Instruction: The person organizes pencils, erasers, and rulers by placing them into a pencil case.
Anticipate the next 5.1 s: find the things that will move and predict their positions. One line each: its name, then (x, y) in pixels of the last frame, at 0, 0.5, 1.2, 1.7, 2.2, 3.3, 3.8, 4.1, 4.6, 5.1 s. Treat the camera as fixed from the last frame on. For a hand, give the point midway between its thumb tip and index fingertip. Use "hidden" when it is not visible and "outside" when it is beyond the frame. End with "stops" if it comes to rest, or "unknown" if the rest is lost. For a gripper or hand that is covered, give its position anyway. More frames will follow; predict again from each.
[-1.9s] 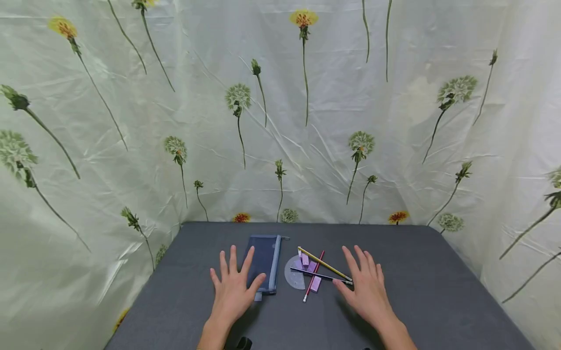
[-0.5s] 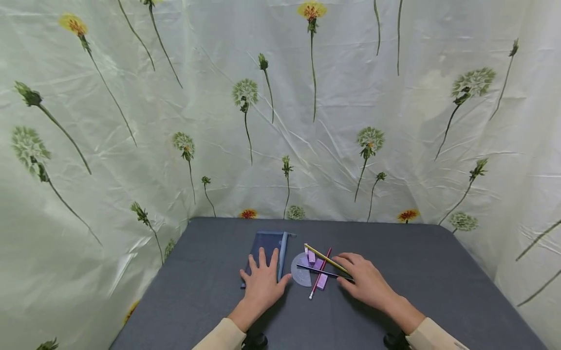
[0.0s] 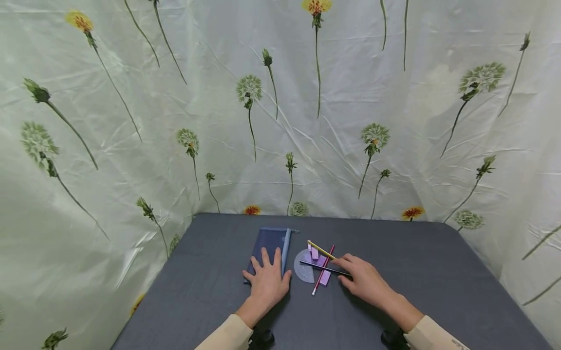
dark blue pencil: (324, 268) (324, 268) (320, 269) (320, 265) (325, 260) (326, 251) (325, 251) (323, 250) (314, 254) (306, 253)
left hand: (282, 261) (278, 258) (269, 260) (265, 257) (262, 251) (258, 250) (260, 251) (261, 250) (264, 251) (267, 252)
right hand: (333, 273) (335, 276) (332, 276) (333, 275) (333, 273) (325, 256) (323, 253) (321, 252) (311, 253) (304, 252)

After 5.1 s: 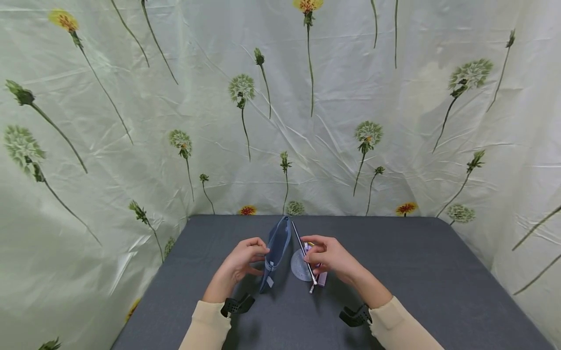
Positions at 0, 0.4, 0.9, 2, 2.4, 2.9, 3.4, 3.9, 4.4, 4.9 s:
dark blue pencil: (303, 252) (299, 252) (297, 252) (295, 254) (291, 248) (286, 251) (283, 257) hidden hidden hidden
right hand: (301, 250) (296, 250) (293, 248) (292, 253) (288, 245) (281, 244) (277, 248) (276, 248) (279, 244) (283, 241)

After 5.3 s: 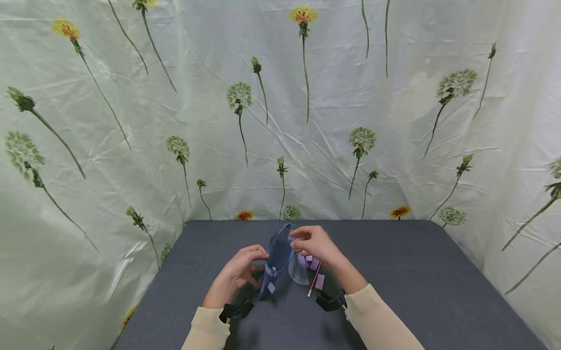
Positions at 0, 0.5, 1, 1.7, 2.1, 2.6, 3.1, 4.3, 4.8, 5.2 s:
right hand: (287, 241) (301, 243) (318, 244) (330, 257) (331, 261) (331, 265) (333, 268) (331, 268) (329, 263) (324, 261)

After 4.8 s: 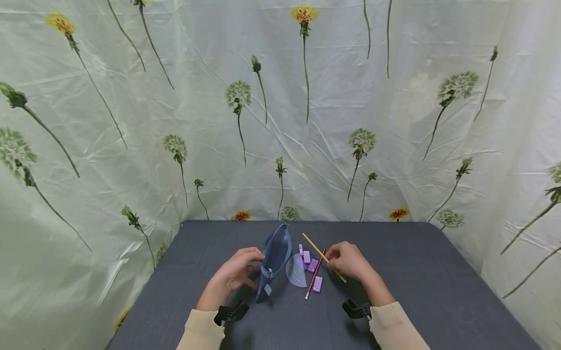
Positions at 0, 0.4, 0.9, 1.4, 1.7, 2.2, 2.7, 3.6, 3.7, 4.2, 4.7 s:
yellow pencil: (324, 258) (320, 255) (308, 257) (298, 259) (295, 259) (291, 256) (288, 253) (279, 255) (279, 254) hidden hidden
right hand: (327, 265) (322, 263) (309, 263) (299, 265) (294, 262) (290, 258) (284, 253) (273, 253) stops

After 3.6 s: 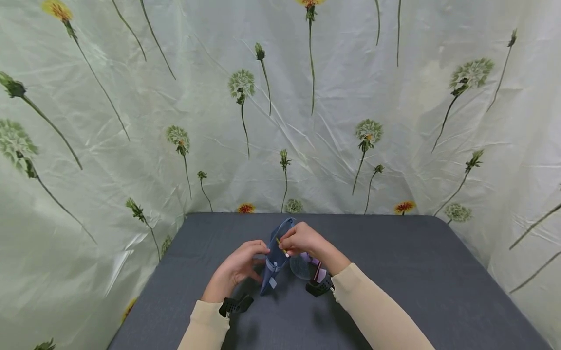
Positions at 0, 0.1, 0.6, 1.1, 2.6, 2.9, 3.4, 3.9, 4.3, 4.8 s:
right hand: (277, 247) (277, 246) (274, 249) (275, 249) (308, 240) (315, 246) (318, 250) (327, 257) (332, 262) (335, 266)

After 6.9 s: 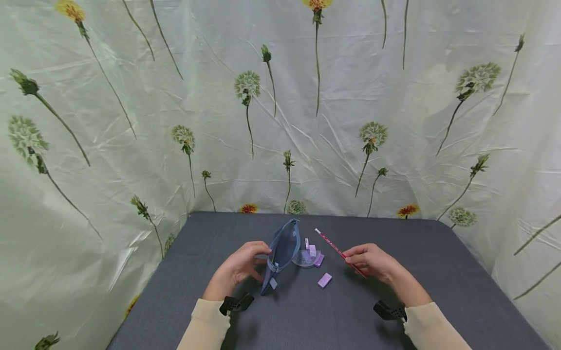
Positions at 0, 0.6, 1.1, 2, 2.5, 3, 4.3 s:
red pencil: (340, 253) (326, 257) (316, 261) (310, 256) (302, 250) (295, 248) (285, 258)
right hand: (342, 259) (328, 264) (317, 269) (308, 258) (296, 248) (288, 246) (276, 252)

